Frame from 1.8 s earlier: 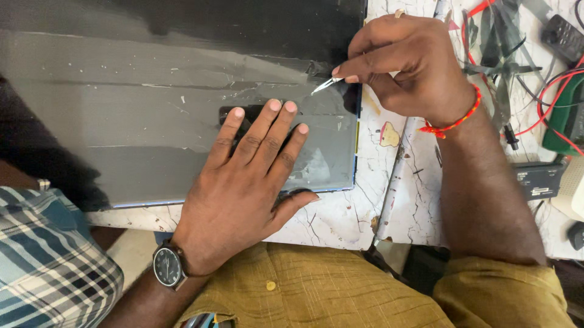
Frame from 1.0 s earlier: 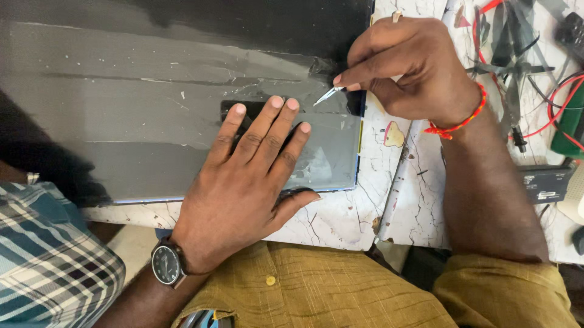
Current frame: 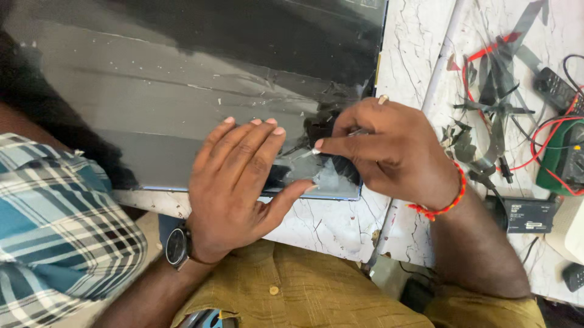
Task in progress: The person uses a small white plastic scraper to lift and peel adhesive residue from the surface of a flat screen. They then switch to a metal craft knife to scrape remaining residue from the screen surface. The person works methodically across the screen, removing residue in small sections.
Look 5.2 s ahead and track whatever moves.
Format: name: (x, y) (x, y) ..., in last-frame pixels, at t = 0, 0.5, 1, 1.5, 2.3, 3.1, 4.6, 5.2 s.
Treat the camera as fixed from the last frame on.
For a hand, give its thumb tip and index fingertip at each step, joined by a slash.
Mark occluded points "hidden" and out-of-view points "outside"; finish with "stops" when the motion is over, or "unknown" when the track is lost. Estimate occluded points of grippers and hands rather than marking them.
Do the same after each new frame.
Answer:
metal craft knife: (318, 150) (327, 135) (308, 140) (313, 152) (312, 145) (309, 148) (282, 168) (276, 179)
left hand: (309, 185)/(282, 140) (270, 163)/(260, 165) (242, 185)/(232, 176) (248, 188)/(235, 180) (268, 203)/(237, 174) (268, 202)/(235, 175) (279, 176)/(274, 160) (274, 183)/(273, 179)
right hand: (357, 154)/(323, 144) (363, 138)/(332, 131) (336, 150)/(308, 131) (352, 160)/(316, 149) (347, 152)/(315, 145) (339, 147)/(312, 145) (298, 178)/(296, 167) (291, 184)/(286, 183)

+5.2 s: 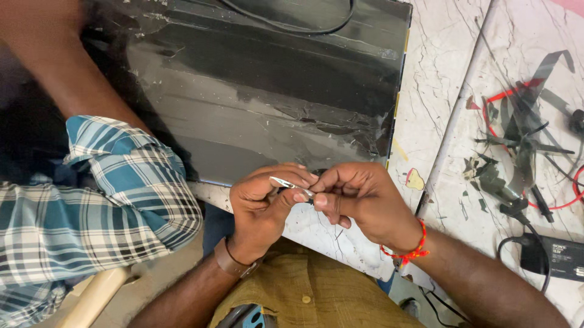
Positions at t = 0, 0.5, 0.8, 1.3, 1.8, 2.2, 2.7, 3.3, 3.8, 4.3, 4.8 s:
metal craft knife: (305, 191) (307, 181) (307, 180) (307, 179) (306, 174) (322, 161) (347, 154) (335, 165) (483, 121) (516, 128) (355, 179)
left hand: (303, 192)/(303, 190) (290, 185)/(289, 166) (274, 178)/(277, 164) (272, 179)/(274, 166) (271, 176)/(270, 166) (260, 175)/(260, 168) (256, 167)/(260, 149) (298, 189)/(307, 164) (266, 183)/(266, 164) (277, 192)/(266, 173) (303, 215)/(274, 171)
right hand: (318, 198)/(314, 197) (321, 191)/(313, 183) (321, 190)/(313, 183) (321, 187)/(313, 180) (320, 182)/(318, 171) (334, 169)/(332, 159) (336, 166)/(336, 151) (318, 178)/(319, 175) (464, 137)/(480, 131) (504, 145)/(503, 134) (389, 189)/(363, 175)

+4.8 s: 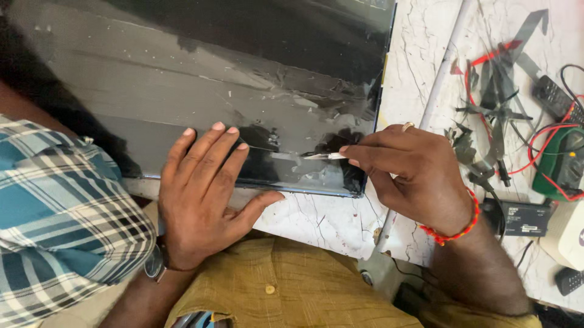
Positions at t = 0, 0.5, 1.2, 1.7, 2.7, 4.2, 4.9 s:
metal craft knife: (336, 156) (335, 157) (306, 159) (281, 142) (272, 142) (276, 142) (270, 141)
left hand: (279, 199)/(242, 151) (283, 201)/(243, 152) (278, 196)/(235, 166) (267, 187)/(236, 165) (269, 187)/(239, 164) (267, 188)/(239, 165) (264, 187)/(239, 165)
right hand: (371, 166)/(346, 153) (378, 174)/(343, 156) (319, 172)/(306, 155) (301, 161)/(284, 142) (294, 160)/(275, 143) (302, 162)/(280, 142) (296, 164)/(272, 142)

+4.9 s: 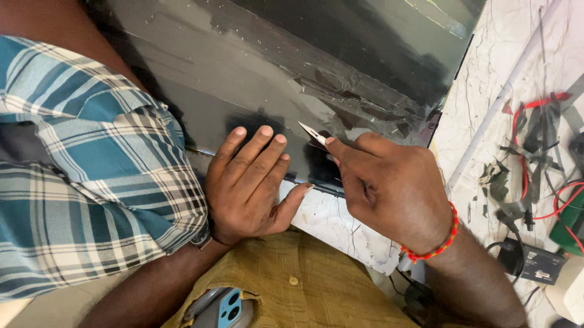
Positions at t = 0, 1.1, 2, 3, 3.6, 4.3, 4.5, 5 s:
metal craft knife: (324, 141) (305, 123) (301, 117) (312, 113) (308, 110) (311, 106) (320, 86) (299, 65)
right hand: (343, 169)/(326, 143) (322, 148)/(310, 124) (316, 143)/(305, 117) (330, 132)/(320, 115) (326, 128)/(316, 113) (324, 123)/(315, 99) (326, 111)/(321, 85) (284, 98)/(292, 94)

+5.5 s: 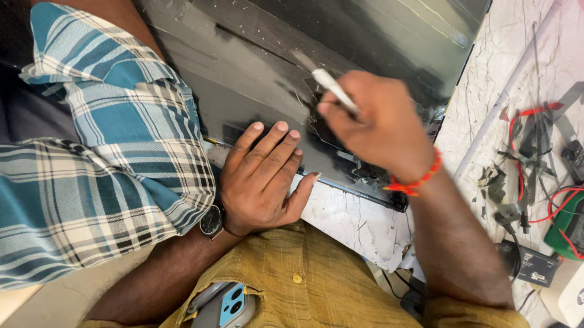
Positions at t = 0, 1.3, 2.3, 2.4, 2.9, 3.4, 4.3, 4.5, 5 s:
metal craft knife: (330, 85) (373, 150) (358, 149) (357, 149) (343, 160) (354, 144) (349, 144) stops
left hand: (310, 174)/(297, 153) (310, 187)/(292, 155) (308, 187)/(289, 148) (308, 187)/(289, 147) (308, 188)/(289, 143) (310, 189)/(289, 139) (311, 186)/(270, 126) (309, 186)/(267, 125) (309, 186)/(267, 121)
right hand: (324, 106)/(331, 104) (399, 160)/(381, 146) (386, 150)/(366, 142) (386, 149)/(365, 143) (373, 168)/(353, 155) (389, 156)/(363, 141) (379, 152)/(357, 141) stops

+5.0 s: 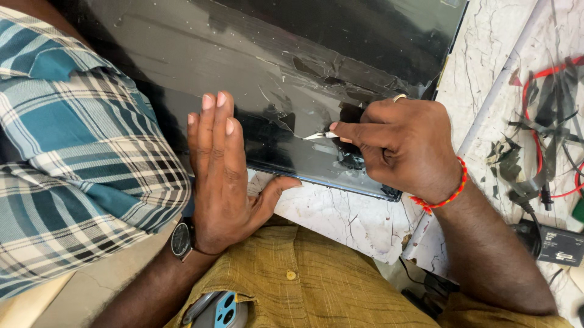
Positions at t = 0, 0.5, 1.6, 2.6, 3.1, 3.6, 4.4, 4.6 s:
metal craft knife: (331, 135) (329, 135) (322, 135) (317, 135) (312, 134) (307, 132) (323, 122) (325, 126)
left hand: (295, 182)/(232, 122) (296, 183)/(226, 123) (298, 183)/(226, 111) (298, 182)/(226, 119) (297, 182)/(220, 113) (297, 181)/(218, 117) (300, 186)/(195, 158) (299, 187)/(192, 163)
right hand: (365, 137)/(338, 128) (361, 137)/(337, 129) (354, 139)/(327, 129) (348, 137)/(321, 128) (341, 140)/(317, 128) (336, 135)/(312, 127) (346, 124)/(327, 114) (344, 129)/(328, 117)

